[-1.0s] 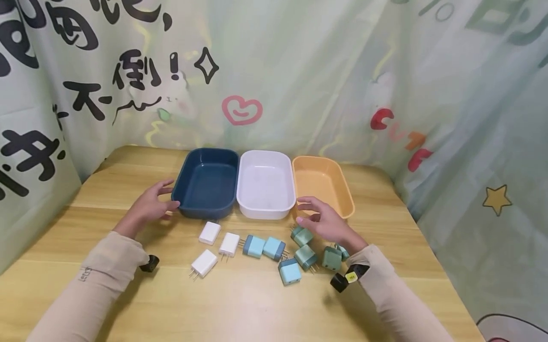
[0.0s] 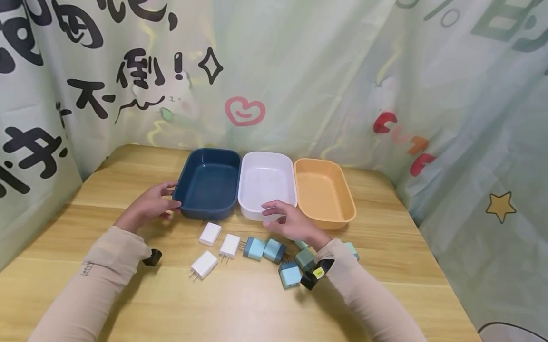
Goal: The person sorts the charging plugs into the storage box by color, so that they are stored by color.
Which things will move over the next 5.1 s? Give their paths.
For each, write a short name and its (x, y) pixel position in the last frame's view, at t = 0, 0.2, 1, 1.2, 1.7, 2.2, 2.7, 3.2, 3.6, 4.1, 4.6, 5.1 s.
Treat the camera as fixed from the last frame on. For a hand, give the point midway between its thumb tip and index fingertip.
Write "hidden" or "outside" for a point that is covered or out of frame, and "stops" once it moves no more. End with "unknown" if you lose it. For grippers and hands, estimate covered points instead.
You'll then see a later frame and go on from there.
white charger plug: (230, 246) (230, 246) (230, 246) (230, 246) (230, 246) (230, 246) (229, 246) (229, 240) (228, 235) (227, 227) (223, 221) (221, 215)
right hand: (266, 217) (260, 220) (242, 230) (240, 234) (236, 244) (235, 249) (234, 248) (235, 243) (235, 238) (234, 231) (232, 225) (230, 219)

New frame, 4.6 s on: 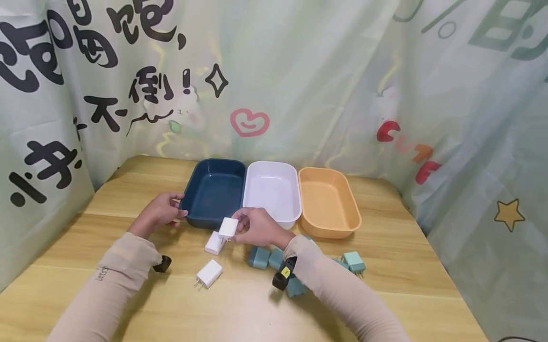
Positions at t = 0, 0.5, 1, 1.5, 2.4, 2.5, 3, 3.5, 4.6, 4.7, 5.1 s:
white charger plug: (228, 228) (226, 222) (226, 211) (225, 208) (223, 200) (222, 199) (221, 196) (221, 193) (217, 204) stops
right hand: (236, 232) (235, 226) (233, 216) (233, 211) (230, 202) (230, 201) (229, 197) (229, 195) (225, 192) (226, 193) (227, 199)

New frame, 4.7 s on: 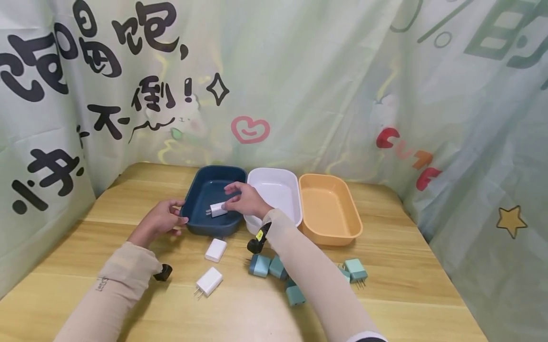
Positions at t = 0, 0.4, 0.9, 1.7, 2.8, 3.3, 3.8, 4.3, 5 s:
right hand: (227, 199) (228, 205) (227, 216) (226, 233) (227, 250) (226, 249) (223, 251) (221, 254) (218, 255)

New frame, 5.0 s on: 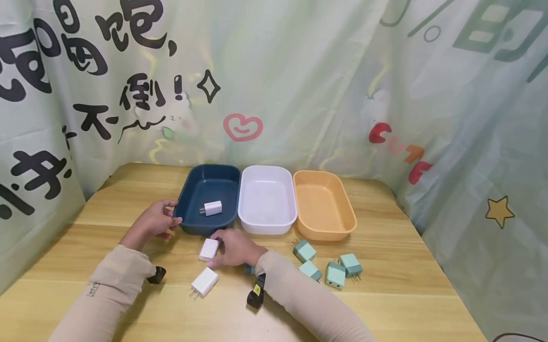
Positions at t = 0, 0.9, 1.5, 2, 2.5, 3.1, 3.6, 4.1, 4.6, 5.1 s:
white charger plug: (209, 250) (211, 251) (211, 252) (210, 251) (210, 249) (209, 242) (209, 235) (211, 228) (211, 223) (212, 217)
right hand: (213, 254) (216, 254) (216, 255) (216, 253) (216, 250) (214, 244) (214, 238) (216, 232) (217, 226) (219, 221)

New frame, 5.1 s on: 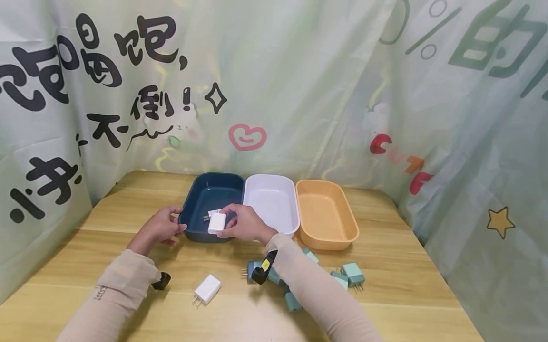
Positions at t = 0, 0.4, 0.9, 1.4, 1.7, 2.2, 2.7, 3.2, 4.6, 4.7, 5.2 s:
white charger plug: (217, 223) (217, 220) (215, 216) (212, 215) (211, 215) (209, 214) (202, 226) stops
right hand: (223, 227) (223, 223) (221, 218) (218, 217) (217, 217) (216, 216) (220, 215) (221, 226) (219, 274) (219, 276) (214, 290)

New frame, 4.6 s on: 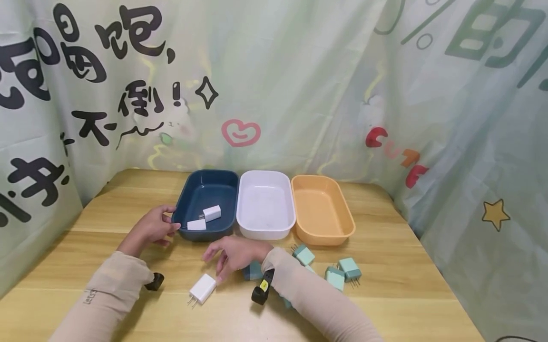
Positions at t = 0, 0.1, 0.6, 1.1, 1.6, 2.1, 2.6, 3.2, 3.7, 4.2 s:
white charger plug: (203, 288) (203, 288) (203, 288) (202, 283) (204, 261) (203, 242) (205, 223) (211, 213) (212, 212) (218, 225)
right hand: (214, 273) (213, 276) (209, 290) (210, 286) (211, 264) (209, 245) (211, 226) (217, 216) (219, 215) (226, 213)

